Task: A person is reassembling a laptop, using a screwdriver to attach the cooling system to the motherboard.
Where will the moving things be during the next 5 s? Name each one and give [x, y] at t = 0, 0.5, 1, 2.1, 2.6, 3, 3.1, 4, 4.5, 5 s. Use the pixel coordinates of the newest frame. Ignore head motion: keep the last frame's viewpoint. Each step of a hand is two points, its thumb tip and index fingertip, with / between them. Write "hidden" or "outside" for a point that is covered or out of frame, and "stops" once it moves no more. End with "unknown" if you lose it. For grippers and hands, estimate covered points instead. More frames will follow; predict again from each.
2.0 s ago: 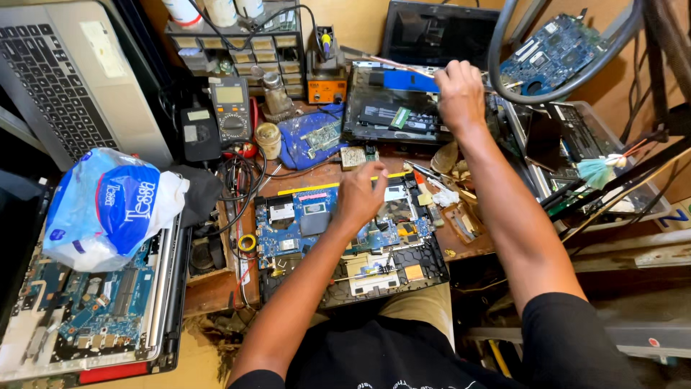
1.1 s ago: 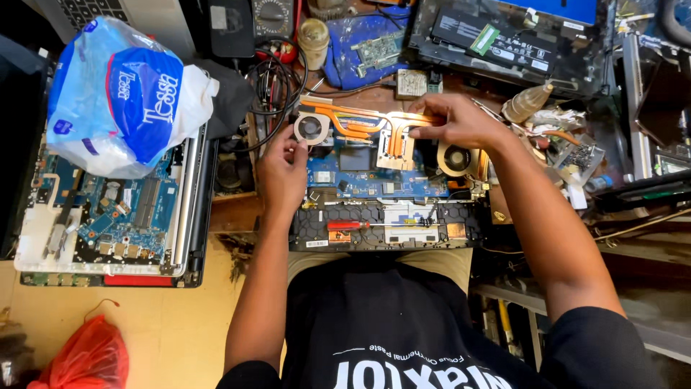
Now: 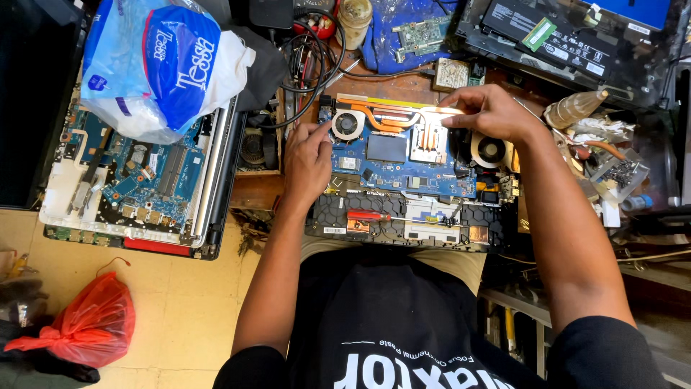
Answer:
copper heatsink assembly with two fans: [419, 124] [419, 124] [423, 125] [427, 125] [427, 124] [429, 125] [431, 126] stops
left hand: [325, 140]/[332, 124] [327, 141]/[331, 123] [330, 136]/[333, 122] [364, 145]/[334, 121] [365, 142]/[335, 120] [364, 140]/[335, 120] [364, 140]/[335, 119] [360, 137]/[340, 117] [353, 135]/[334, 114] [354, 129]/[338, 116]
right hand: [443, 127]/[439, 111] [442, 125]/[437, 109] [456, 108]/[451, 90] [499, 148]/[523, 143] [511, 147]/[520, 144] [528, 148]/[523, 142] [536, 147]/[525, 142] [518, 166]/[524, 150] [513, 167]/[517, 156] [514, 154]/[509, 139]

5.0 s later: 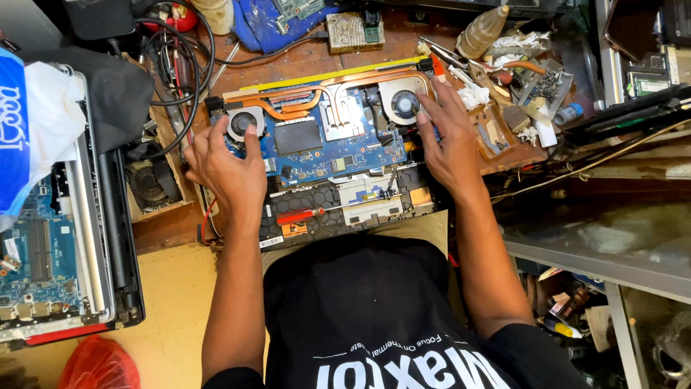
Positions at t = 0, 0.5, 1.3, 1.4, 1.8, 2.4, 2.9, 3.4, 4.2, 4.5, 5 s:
copper heatsink assembly with two fans: [331, 103] [332, 103] [328, 105] [326, 104] [325, 103] [328, 112] [319, 108] [318, 112] [320, 104] [321, 104] [328, 104]
red-handled screwdriver: [318, 212] [318, 212] [318, 212] [318, 212] [318, 212] [318, 212] [337, 211] [424, 61] [380, 85] [379, 82] [367, 72]
left hand: [249, 131]/[226, 121] [288, 133]/[259, 109] [309, 128]/[290, 102] [310, 128]/[292, 105] [334, 140]/[316, 106] [322, 140]/[311, 110] [341, 176]/[335, 154] [332, 133]/[323, 106] [350, 115]/[335, 75] [348, 115]/[335, 74] [351, 108]/[339, 73]
right hand: [423, 110]/[414, 93] [402, 120]/[403, 100] [364, 115]/[363, 82] [362, 109]/[363, 83] [339, 120]/[341, 88] [364, 153]/[363, 152] [369, 207]/[371, 202] [421, 105]/[411, 95] [413, 49]/[386, 83] [407, 47]/[383, 82] [378, 56]/[360, 66]

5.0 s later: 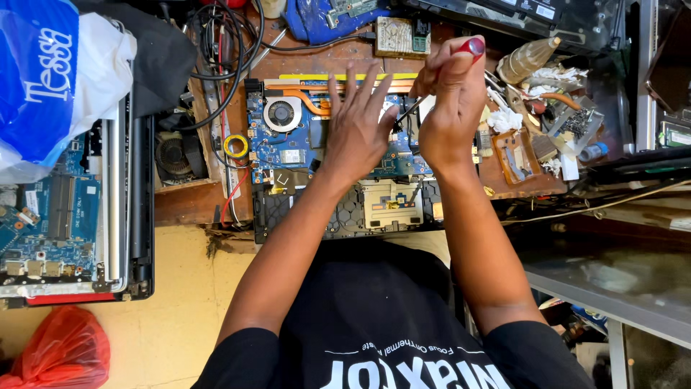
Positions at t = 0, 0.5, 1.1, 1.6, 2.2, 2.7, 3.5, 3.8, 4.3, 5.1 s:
red-handled screwdriver: [445, 76] [424, 83] [430, 89] [428, 92] [427, 87] [425, 90] [428, 93] [494, 101] [485, 90] [424, 72]
left hand: [398, 110]/[391, 73] [390, 110]/[414, 107] [411, 99]/[410, 113] [403, 109]/[409, 127] [413, 99]/[408, 116] [414, 102]/[421, 100] [411, 109]/[411, 122] [400, 139]/[403, 119] [398, 149]/[379, 108] [376, 135]/[357, 98]
right hand: [464, 61]/[433, 68] [418, 87]/[423, 29] [410, 77]/[426, 40] [402, 83]/[455, 90] [403, 75]/[429, 46] [403, 77]/[449, 68] [415, 96]/[421, 84] [472, 97]/[467, 96] [464, 84]/[463, 84] [407, 75]/[406, 77]

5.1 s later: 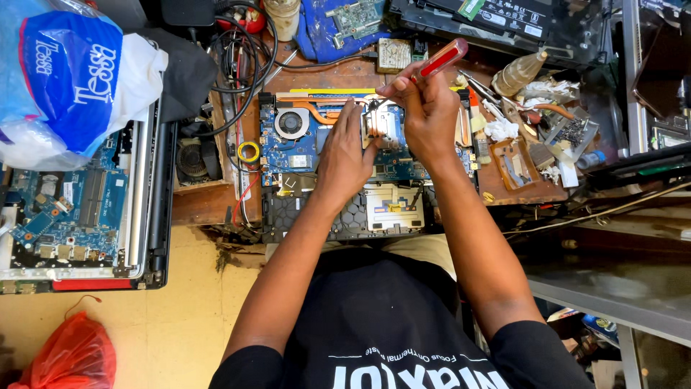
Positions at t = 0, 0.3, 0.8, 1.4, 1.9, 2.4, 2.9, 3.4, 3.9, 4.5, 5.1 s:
red-handled screwdriver: [418, 75] [402, 72] [388, 56] [372, 61] [386, 52] [373, 51] [380, 58] [390, 48] [378, 44] [367, 57] [370, 59]
left hand: [378, 139]/[360, 105] [379, 132]/[359, 102] [374, 88]/[378, 98] [363, 92]/[371, 95] [381, 84]/[378, 78] [359, 93]/[368, 101] [371, 86]/[379, 83] [369, 91]/[375, 75] [367, 86]/[374, 90] [363, 86]/[370, 94] [355, 93]/[354, 105]
right hand: [403, 78]/[402, 80] [385, 75]/[392, 77] [365, 56]/[373, 8] [336, 51]/[352, 39] [355, 43]/[404, 45] [362, 43]/[351, 32] [342, 40]/[381, 60] [366, 19]/[384, 33] [376, 1]/[376, 37] [367, 7]/[354, 37] [375, 16]/[361, 42]

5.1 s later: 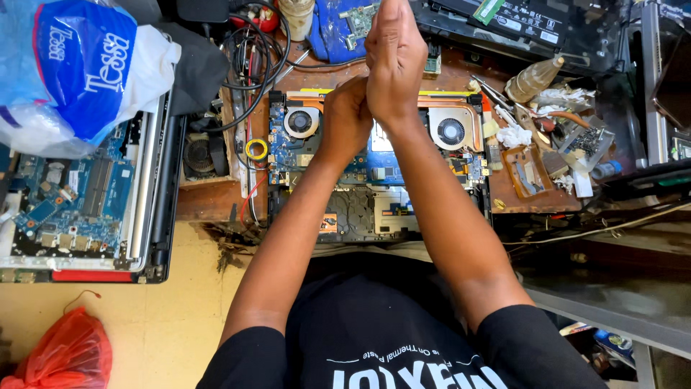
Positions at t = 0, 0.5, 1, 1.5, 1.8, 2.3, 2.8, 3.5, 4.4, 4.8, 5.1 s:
red-handled screwdriver: [384, 59] [414, 91] [413, 89] [412, 88] [409, 78] [397, 74] [401, 83] [392, 76] [387, 75] [397, 81] [402, 78]
left hand: [367, 95]/[365, 107] [389, 126]/[393, 121] [388, 124]/[392, 122] [388, 123]/[391, 121] [391, 121]/[393, 108] [376, 116]/[390, 126] [377, 120]/[387, 131] [376, 118]/[389, 124] [377, 112]/[381, 120] [385, 115]/[381, 123] [380, 117]/[384, 122]
right hand: [392, 13]/[377, 41] [437, 51]/[408, 87] [430, 54]/[405, 87] [431, 49]/[404, 86] [423, 42]/[399, 73] [386, 66]/[381, 44] [379, 76]/[372, 41] [378, 67]/[371, 49] [358, 58]/[385, 70] [404, 46]/[399, 71] [402, 46]/[398, 63]

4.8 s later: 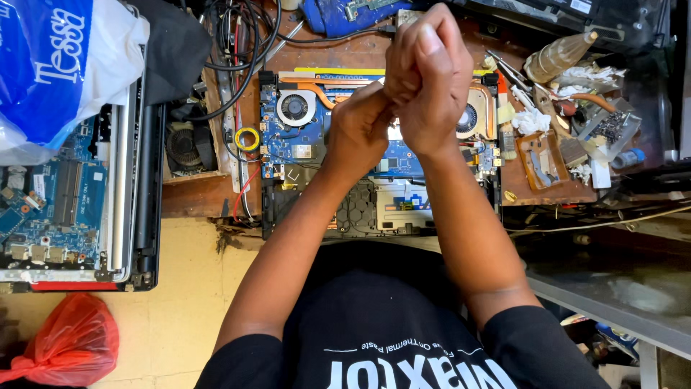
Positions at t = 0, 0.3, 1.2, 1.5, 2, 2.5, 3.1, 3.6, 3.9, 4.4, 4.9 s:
red-handled screwdriver: [408, 70] [414, 68] [443, 67] [451, 66] [449, 66] [446, 20] [449, 28] [451, 30] [458, 22] [448, 16] [447, 36]
left hand: [392, 105]/[387, 116] [386, 108]/[390, 115] [404, 106]/[417, 92] [421, 93]/[426, 92] [419, 91]/[424, 93] [424, 70]/[424, 84] [428, 64]/[435, 79] [423, 70]/[435, 77] [427, 72]/[446, 54] [430, 59]/[441, 70] [421, 71]/[439, 83]
right hand: [422, 35]/[412, 63] [418, 35]/[412, 54] [466, 32]/[456, 61] [484, 20]/[477, 45] [485, 19]/[472, 47] outside/[450, 25] [416, 8]/[448, 23] [409, 5]/[456, 19] outside/[443, 8] [444, 6]/outside outside/[449, 6]

